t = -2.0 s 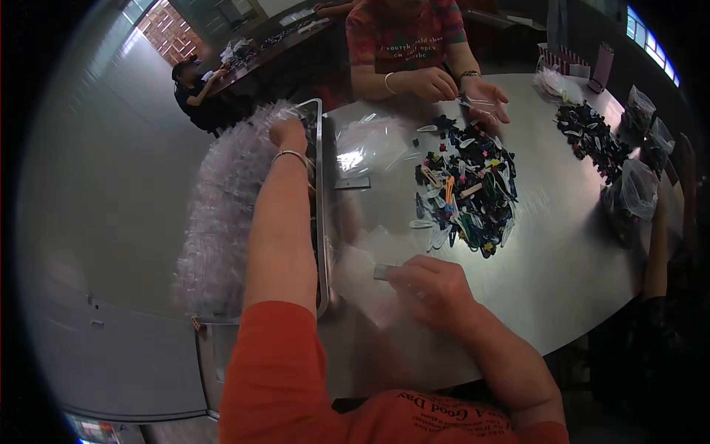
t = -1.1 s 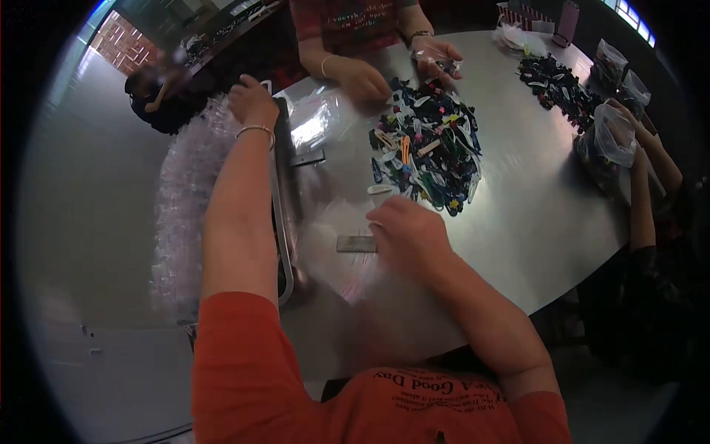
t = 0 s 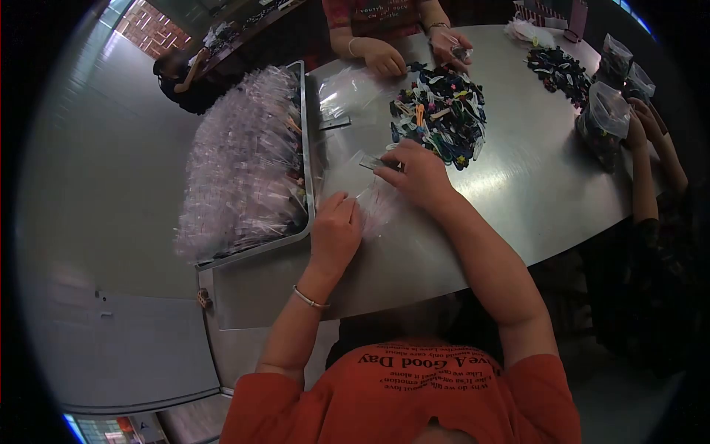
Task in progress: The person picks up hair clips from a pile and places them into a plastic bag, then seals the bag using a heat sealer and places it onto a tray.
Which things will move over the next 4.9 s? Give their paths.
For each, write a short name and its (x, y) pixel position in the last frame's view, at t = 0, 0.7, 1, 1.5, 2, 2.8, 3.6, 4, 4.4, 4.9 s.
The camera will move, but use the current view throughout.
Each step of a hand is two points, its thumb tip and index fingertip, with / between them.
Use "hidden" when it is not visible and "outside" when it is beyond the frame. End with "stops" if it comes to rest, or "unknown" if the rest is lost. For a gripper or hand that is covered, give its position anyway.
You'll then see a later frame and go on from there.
small flat metal bar: (375, 164) (370, 194) stops
clear plastic bag: (357, 194) (357, 170) (376, 167) (371, 176) (375, 172) (357, 169) (367, 167) (365, 156) (378, 162) (364, 169)
left hand: (356, 206)/(354, 204) (344, 162)/(359, 162) (354, 163)/(368, 164) (313, 161)/(359, 152) (360, 169)/(367, 169) (362, 170)/(356, 171) (378, 177)/(357, 157) (371, 173)/(354, 154) (372, 172)/(376, 165) (349, 165)/(356, 172)
right hand: (380, 173)/(388, 165) (393, 141)/(382, 149) (392, 138)/(381, 150) (389, 150)/(392, 152) (394, 144)/(400, 151) (363, 187)/(373, 168) (382, 152)/(382, 151) (379, 160)/(382, 153) (387, 153)/(391, 142) (381, 157)/(379, 159)

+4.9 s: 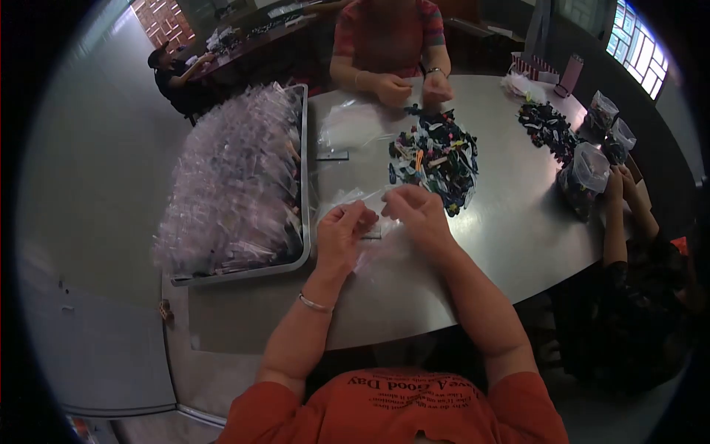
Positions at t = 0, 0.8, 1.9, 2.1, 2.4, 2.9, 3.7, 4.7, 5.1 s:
clear plastic bag: (369, 209) (370, 211) (359, 219) (364, 219) (363, 220) (365, 219) (364, 221) (368, 223) (371, 218)
left hand: (356, 203)/(360, 211) (360, 204)/(372, 208) (338, 197)/(362, 188) (341, 200)/(363, 190) (344, 198)/(364, 187) (347, 204)/(363, 192) (343, 207)/(357, 200) (352, 201)/(367, 195) (345, 197)/(363, 193)
right hand: (389, 200)/(385, 201) (386, 205)/(386, 193) (379, 214)/(375, 200) (379, 213)/(373, 198) (374, 222)/(367, 207) (373, 224)/(371, 210) (368, 226)/(367, 213) (356, 223)/(356, 208) (359, 222)/(383, 204)

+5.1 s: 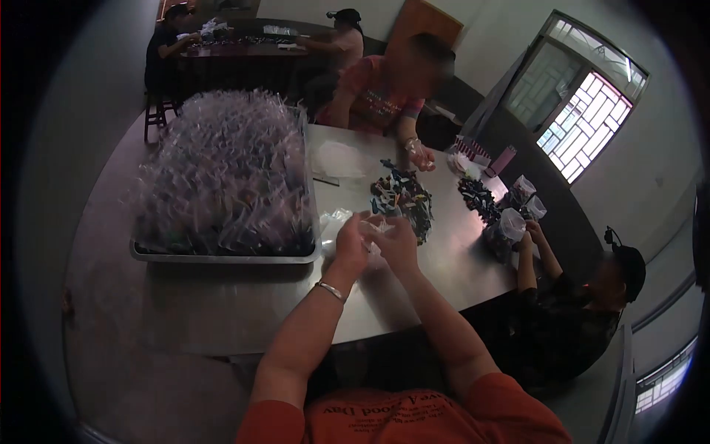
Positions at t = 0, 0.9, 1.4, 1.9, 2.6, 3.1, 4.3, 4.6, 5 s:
clear plastic bag: (375, 232) (371, 239) (379, 242) (379, 240) (378, 243) (381, 232) (355, 234) stops
left hand: (356, 212)/(368, 212) (354, 214)/(373, 220) (361, 219)/(381, 225) (363, 220)/(382, 222) (367, 222)/(370, 226) (367, 212)/(384, 218) (340, 212)/(358, 215) stops
right hand: (371, 232)/(386, 223) (408, 244)/(413, 234) (394, 251)/(391, 241) (388, 252)/(383, 239) (395, 254)/(392, 246) (385, 253)/(382, 236) (409, 243)/(409, 233) (407, 244)/(405, 239) (396, 241)/(394, 237)

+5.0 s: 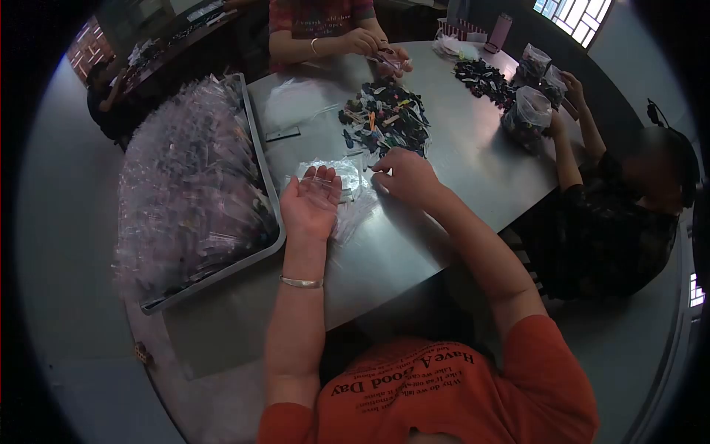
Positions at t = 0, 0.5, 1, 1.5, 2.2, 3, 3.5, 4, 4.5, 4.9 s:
clear plastic bag: (318, 192) (321, 192) (325, 191) (330, 190) (325, 192) (340, 194) (327, 190) (327, 190) (329, 191) (325, 187)
green hair clip: hidden hidden hidden (395, 152) (407, 154) (338, 188) (326, 187) (326, 186) (331, 185) (324, 184)
white hair clip: hidden hidden hidden hidden hidden hidden (382, 168) (375, 162) (323, 193) (322, 189)
left hand: (292, 177)/(311, 169) (297, 175)/(316, 171) (301, 172)/(318, 170) (303, 168)/(323, 168) (302, 168)/(321, 169) (307, 176)/(338, 172) (296, 180)/(324, 168) (294, 180)/(323, 167) (300, 179)/(331, 165) (294, 181)/(321, 166)
right hand: (378, 177)/(375, 172) (407, 157)/(406, 151) (417, 149)/(418, 139) (407, 163)/(407, 154) (413, 148)/(412, 156) (359, 194)/(361, 194) (377, 169)/(379, 164) (385, 164)/(386, 162) (347, 190)/(344, 187) (364, 167)/(367, 161)

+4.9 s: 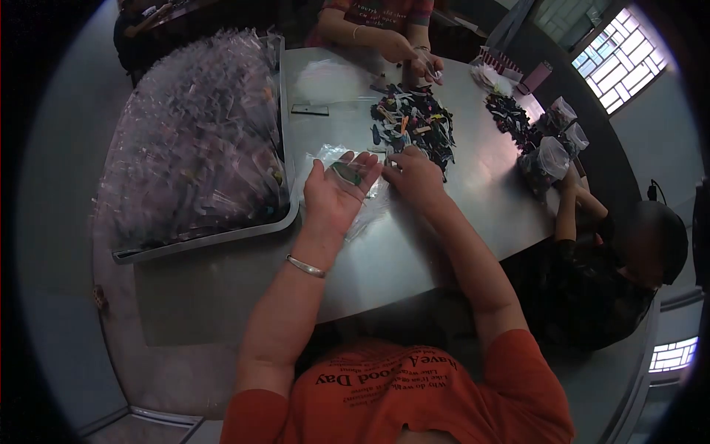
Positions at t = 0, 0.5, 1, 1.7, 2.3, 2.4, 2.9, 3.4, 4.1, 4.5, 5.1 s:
white hair clip: (390, 163) (407, 169) (367, 170) (345, 165) hidden hidden hidden hidden hidden hidden hidden
pale gray hair clip: hidden hidden hidden (388, 139) (361, 171) (359, 170) (376, 184) (400, 173) hidden hidden hidden
right hand: (388, 168)/(392, 163) (417, 174)/(419, 173) (381, 174)/(390, 173) (390, 148)/(393, 145) (371, 181)/(375, 177) (371, 180)/(376, 176) (389, 190)/(391, 185) (412, 180)/(412, 175) (440, 174)/(440, 164) (405, 164)/(404, 161) (424, 157)/(422, 154)

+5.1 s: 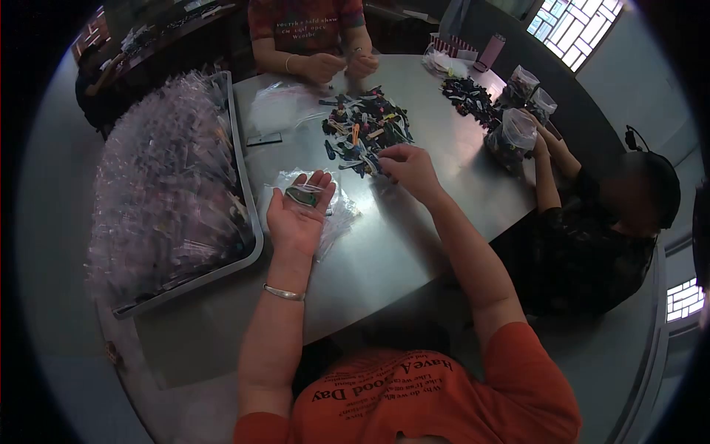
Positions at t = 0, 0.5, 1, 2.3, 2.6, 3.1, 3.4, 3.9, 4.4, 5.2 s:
small black hair clip: hidden hidden hidden (355, 113) (320, 186) (297, 194) (302, 188) (310, 195) stops
blue hair clip: hidden hidden hidden hidden hidden hidden hidden (380, 145) (353, 151) (305, 191)
right hand: (378, 162)/(377, 159) (344, 112)/(344, 108) (365, 108)/(363, 104) (359, 115)/(354, 114) (339, 189)/(326, 180) (316, 194)/(305, 184) (355, 144)/(349, 139) (385, 150)/(383, 143) (356, 153)/(358, 149) (337, 194)/(338, 180)

